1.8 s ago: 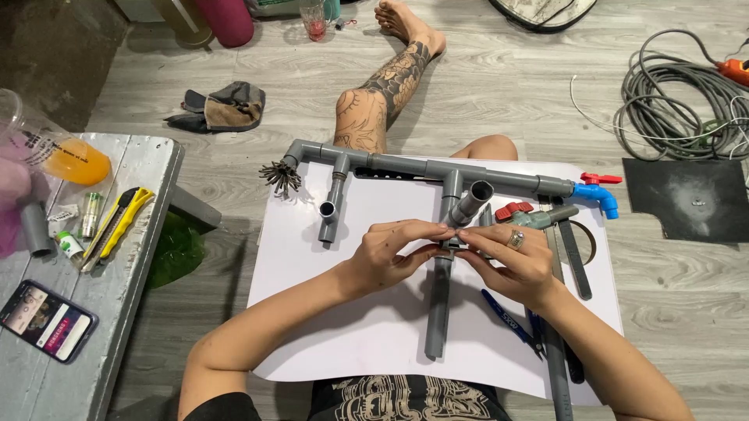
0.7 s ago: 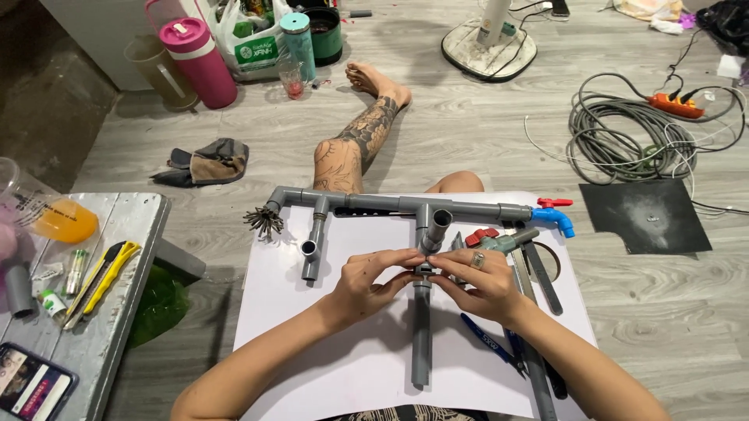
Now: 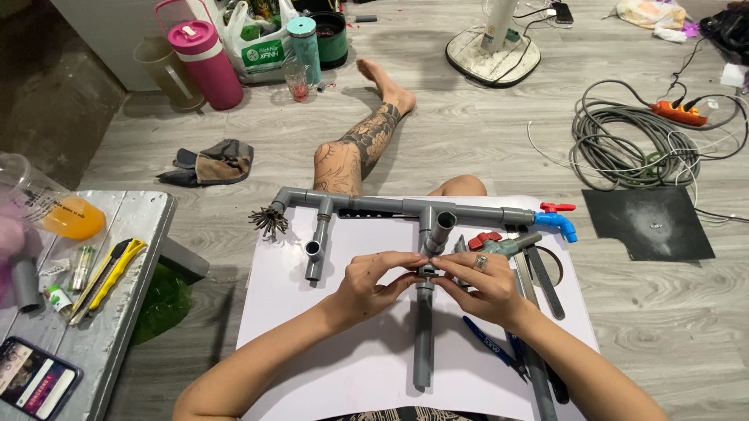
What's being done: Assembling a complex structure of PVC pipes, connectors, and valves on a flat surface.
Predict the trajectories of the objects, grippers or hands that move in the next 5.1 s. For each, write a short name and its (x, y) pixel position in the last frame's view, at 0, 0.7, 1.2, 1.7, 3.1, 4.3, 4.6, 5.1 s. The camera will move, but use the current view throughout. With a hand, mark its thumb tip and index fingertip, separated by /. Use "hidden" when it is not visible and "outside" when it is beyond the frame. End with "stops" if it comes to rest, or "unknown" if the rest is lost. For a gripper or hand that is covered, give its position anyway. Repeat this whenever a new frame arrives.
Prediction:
left hand: (423, 272)/(424, 254) (422, 275)/(421, 262) (424, 276)/(423, 264) (423, 274)/(424, 261) (421, 271)/(425, 259) (413, 268)/(423, 252) (401, 251)/(413, 247) (370, 260)/(378, 264)
right hand: (436, 271)/(433, 262) (435, 274)/(432, 264) (436, 274)/(431, 264) (434, 271)/(431, 263) (433, 272)/(431, 263) (435, 275)/(439, 259) (459, 255)/(459, 253) (455, 252)/(453, 256)

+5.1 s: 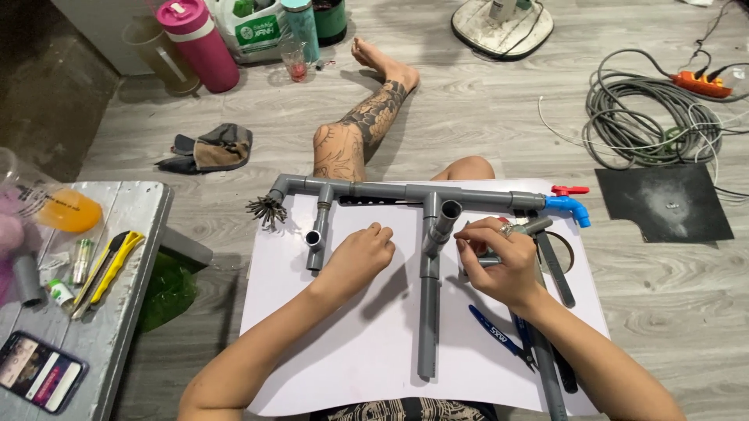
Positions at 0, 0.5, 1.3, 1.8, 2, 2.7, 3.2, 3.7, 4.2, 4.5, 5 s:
short gray PVC pipe: (455, 238) (455, 238) (455, 238) (455, 237) (451, 243) (337, 288) (274, 222) (271, 233) (268, 238) (285, 231) (289, 233)
left hand: (375, 245)/(382, 249) (381, 247)/(388, 249) (380, 247)/(401, 222) (388, 244)/(399, 213) (391, 245)/(404, 206) (437, 302)/(439, 293) (304, 238)/(298, 190) (303, 247)/(314, 217) stops
right hand: (462, 237)/(459, 241) (450, 244)/(455, 235) (489, 244)/(477, 229) (469, 280)/(462, 233) (470, 290)/(467, 236) (447, 384)/(420, 265) (492, 273)/(485, 221) (487, 254)/(480, 214) (479, 255)/(474, 217) (480, 251)/(478, 211) (474, 256)/(473, 214)

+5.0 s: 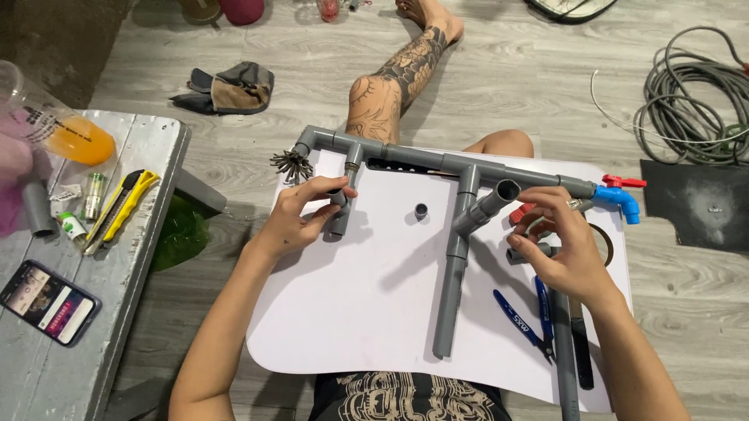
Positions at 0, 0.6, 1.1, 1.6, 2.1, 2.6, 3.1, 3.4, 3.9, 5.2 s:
right hand: (512, 243)/(519, 198) (505, 240)/(507, 202) (495, 239)/(511, 190) (489, 243)/(502, 204) (490, 240)/(502, 205) (490, 240)/(502, 205) (491, 241)/(502, 209) (493, 240)/(503, 208) (491, 240)/(501, 207) (506, 227)/(519, 189)

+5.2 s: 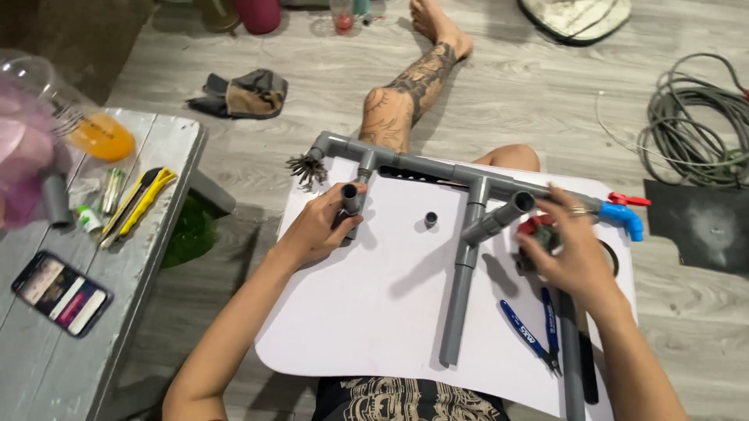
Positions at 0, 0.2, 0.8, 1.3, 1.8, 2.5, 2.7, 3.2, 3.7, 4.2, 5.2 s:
short gray PVC pipe: (350, 199) (354, 200) (352, 201) (355, 203) (357, 194) (362, 174) stops
left hand: (356, 220)/(366, 189) (361, 222)/(368, 188) (363, 218)/(365, 195) (367, 220)/(367, 199) (376, 253)/(372, 194) (289, 121)/(302, 103) (326, 145)/(324, 129) (327, 156)/(327, 140) (318, 145)/(316, 131) (321, 45)/(328, 104) (424, 233)/(435, 226)
right hand: (517, 243)/(532, 207) (581, 245)/(586, 245) (393, 187)/(388, 147) (392, 173)/(390, 151) (396, 170)/(390, 149) (402, 167)/(394, 150) (401, 166)/(394, 142) (402, 165)/(393, 156) (400, 172)/(391, 140) (392, 290)/(392, 279) (488, 252)/(504, 218)

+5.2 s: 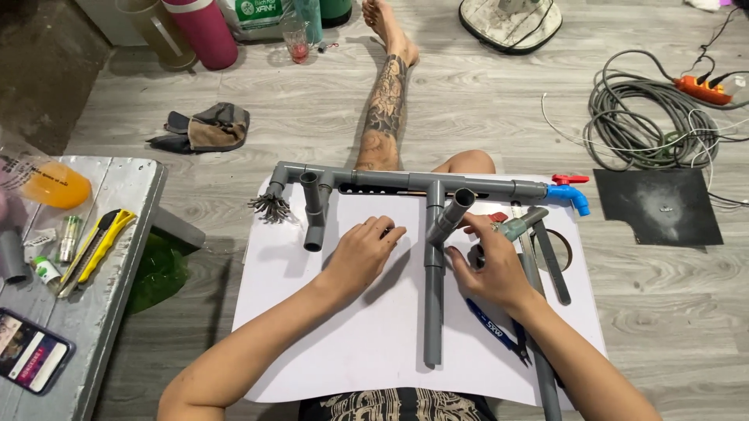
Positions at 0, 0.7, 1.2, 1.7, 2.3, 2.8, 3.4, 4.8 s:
small gray PVC ring fitting: (386, 234) (388, 246) (389, 255) (385, 260) (386, 262) (386, 256) (388, 258) (393, 258)
left hand: (390, 239)/(399, 231) (390, 243)/(399, 238) (401, 264)/(397, 254) (403, 273)/(390, 262) (406, 271)/(390, 263) (403, 263)/(393, 256) (399, 265)/(397, 246) (395, 263)/(399, 255)
right hand: (450, 248)/(458, 213) (451, 249)/(455, 212) (450, 248)/(454, 211) (451, 248)/(456, 212) (450, 247)/(453, 211) (450, 249)/(455, 212) (449, 250)/(459, 217) (482, 248)/(472, 207)

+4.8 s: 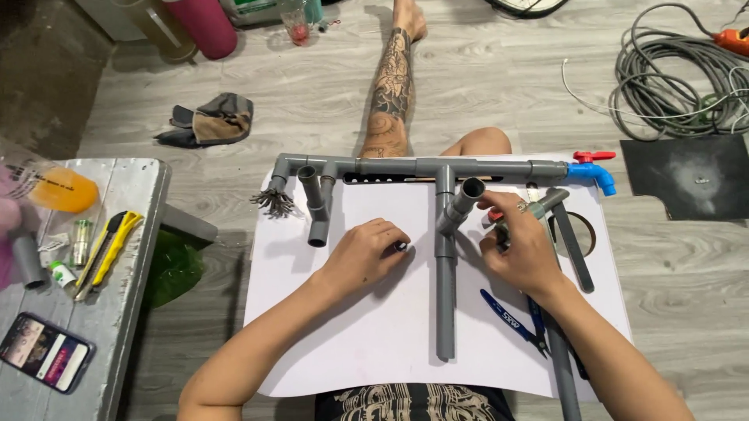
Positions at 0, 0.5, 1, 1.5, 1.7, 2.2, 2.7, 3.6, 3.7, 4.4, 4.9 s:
left hand: (402, 252)/(406, 244) (401, 251)/(411, 227) (402, 256)/(417, 225) (414, 260)/(415, 228) (412, 256)/(414, 229) (410, 251)/(419, 240) (402, 250)/(404, 248) (392, 264)/(396, 257) (390, 265)/(396, 258) (386, 265)/(396, 259) (389, 273)/(397, 267)
right hand: (491, 234)/(479, 191) (481, 233)/(479, 199) (477, 234)/(477, 200) (469, 238)/(469, 200) (470, 239)/(468, 200) (466, 240)/(463, 201) (468, 237)/(464, 198) (463, 247)/(458, 211) (463, 246)/(458, 211) (462, 241)/(458, 203) (463, 240)/(459, 201)

